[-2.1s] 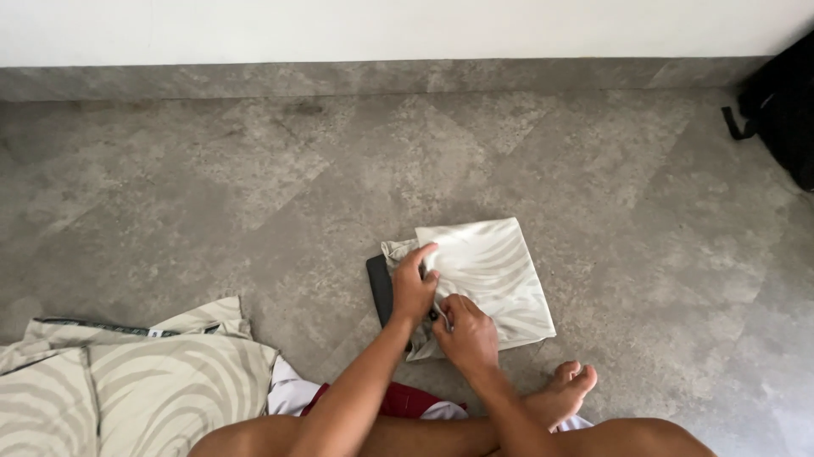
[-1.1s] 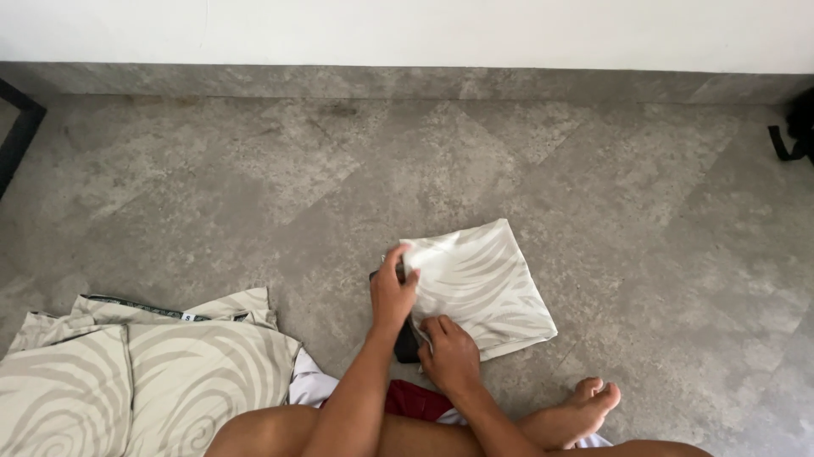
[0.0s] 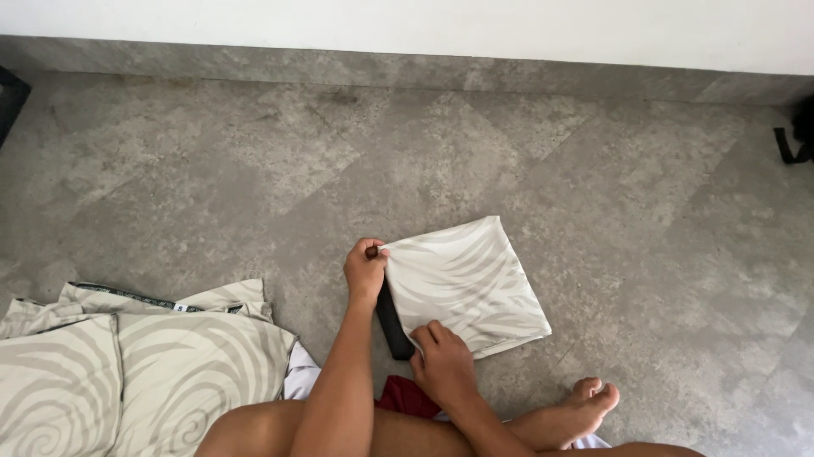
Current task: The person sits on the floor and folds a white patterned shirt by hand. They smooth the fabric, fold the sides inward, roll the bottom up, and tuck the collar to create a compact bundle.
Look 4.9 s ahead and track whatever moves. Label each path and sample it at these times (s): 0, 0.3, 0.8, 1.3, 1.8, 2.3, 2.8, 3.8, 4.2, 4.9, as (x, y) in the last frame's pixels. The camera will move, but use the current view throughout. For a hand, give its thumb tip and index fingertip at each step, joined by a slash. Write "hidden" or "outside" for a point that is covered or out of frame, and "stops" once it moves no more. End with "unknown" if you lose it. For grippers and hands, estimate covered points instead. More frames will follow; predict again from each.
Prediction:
white patterned polo shirt with dark collar: (463, 287) (458, 287) (457, 287) (453, 286) (454, 287) (450, 286) (446, 289) stops
left hand: (384, 253)/(384, 247) (378, 254)/(376, 243) (372, 254)/(369, 238) (364, 265)/(360, 255) (385, 265)/(373, 246) (444, 293)/(429, 253) (440, 291)/(426, 252) (448, 303)/(432, 259) (520, 288)/(501, 243) (522, 264)/(504, 223)
right hand: (419, 353)/(415, 340) (414, 350)/(412, 342) (412, 360)/(414, 355) (421, 362)/(423, 356) (402, 381)/(411, 374) (416, 377)/(414, 369) (395, 377)/(403, 373) (440, 333)/(458, 286) (443, 331)/(472, 281) (443, 330)/(469, 281)

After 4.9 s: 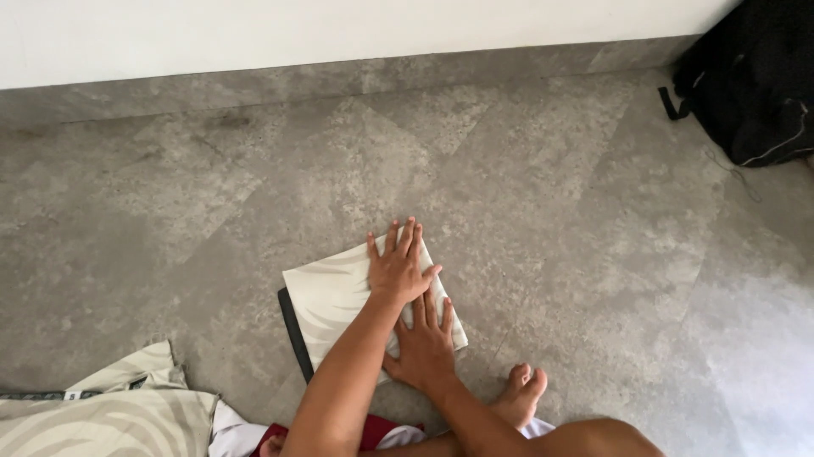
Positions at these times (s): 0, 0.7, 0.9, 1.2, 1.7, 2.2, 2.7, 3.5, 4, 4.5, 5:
white patterned polo shirt with dark collar: (366, 310) (370, 313) (370, 313) (378, 310) (398, 302) (399, 301) (399, 299) (387, 286) (388, 302) (388, 312) (384, 344)
left hand: (440, 265)/(417, 225) (440, 271)/(417, 227) (410, 276)/(400, 234) (327, 330)/(315, 332) (350, 354)/(344, 370) (355, 358)/(351, 362) (361, 351)/(357, 361) (292, 332)/(315, 306) (321, 298)/(318, 297) (329, 307)/(317, 297) (328, 325)/(315, 321)
right hand: (372, 349)/(389, 294) (374, 381)/(402, 317) (367, 388)/(398, 316) (368, 382)/(404, 314) (353, 399)/(359, 343) (353, 399)/(354, 338) (377, 354)/(361, 336) (408, 323)/(406, 330) (422, 310)/(415, 305) (425, 311)/(414, 314) (425, 339)/(422, 329)

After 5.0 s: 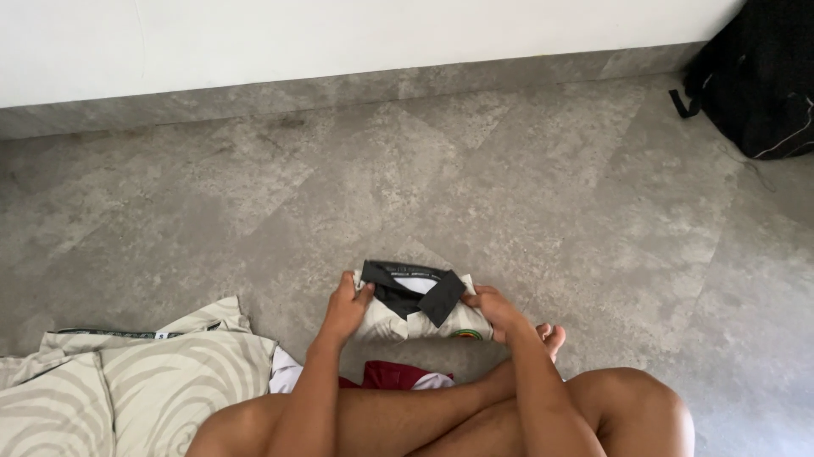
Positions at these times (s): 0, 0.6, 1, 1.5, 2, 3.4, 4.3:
white patterned polo shirt with dark collar: (420, 305) (415, 267) (414, 255) (415, 258) (416, 264) (421, 283) (423, 281)
left hand: (372, 285)/(361, 284) (375, 240)/(360, 232) (362, 253)/(337, 249) (380, 297)/(350, 268) (378, 302)/(355, 265) (377, 251)/(371, 237) (360, 231)/(352, 227)
right hand: (456, 299)/(453, 294) (453, 231)/(452, 231) (463, 241)/(481, 232) (452, 288)/(491, 245) (452, 288)/(488, 242) (465, 243)/(465, 234) (466, 216)/(468, 214)

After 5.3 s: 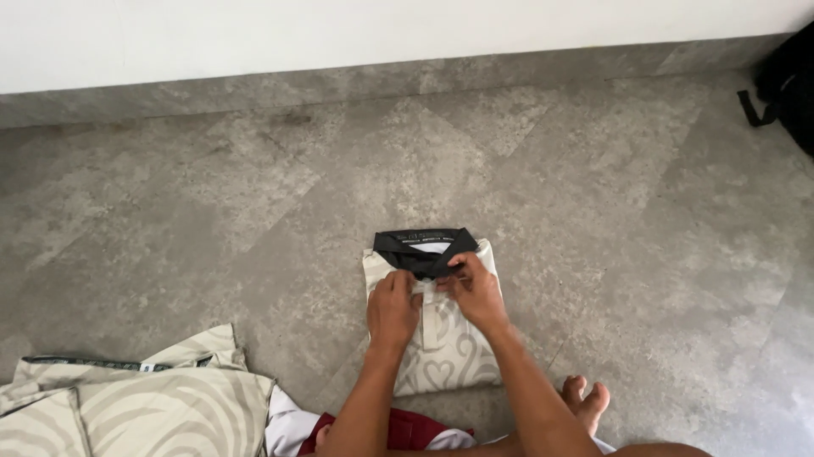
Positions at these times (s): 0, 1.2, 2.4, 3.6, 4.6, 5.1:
left hand: (419, 297)/(411, 282) (413, 272)/(417, 249) (395, 253)/(376, 244) (377, 247)/(370, 234) (409, 265)/(384, 243) (414, 276)/(385, 244)
right hand: (453, 279)/(450, 264) (429, 307)/(422, 286) (434, 297)/(427, 275) (403, 292)/(401, 283) (407, 310)/(403, 283) (416, 306)/(414, 279)

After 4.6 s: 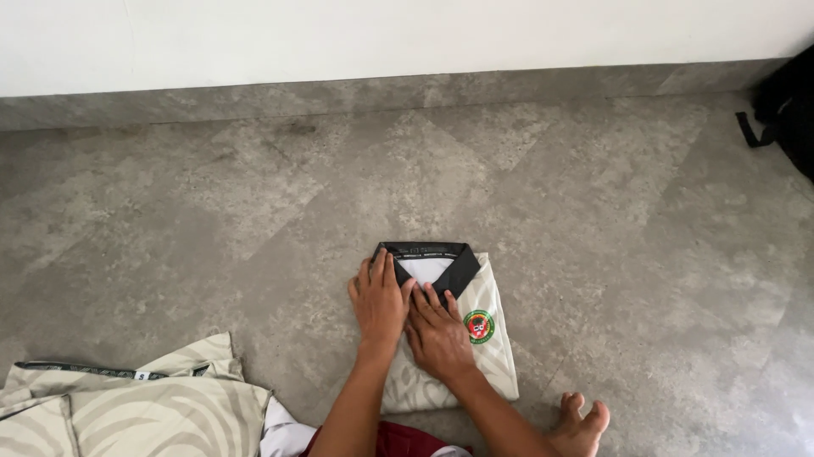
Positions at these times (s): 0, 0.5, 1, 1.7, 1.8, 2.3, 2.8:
left hand: (412, 277)/(388, 254) (416, 289)/(388, 256) (416, 290)/(388, 255) (409, 285)/(386, 253) (413, 288)/(385, 253) (389, 294)/(368, 261) (425, 329)/(394, 291)
right hand: (410, 323)/(406, 295) (419, 319)/(417, 292) (411, 343)/(418, 299) (426, 348)/(434, 305) (425, 348)/(434, 306) (425, 354)/(426, 317) (423, 350)/(424, 316)

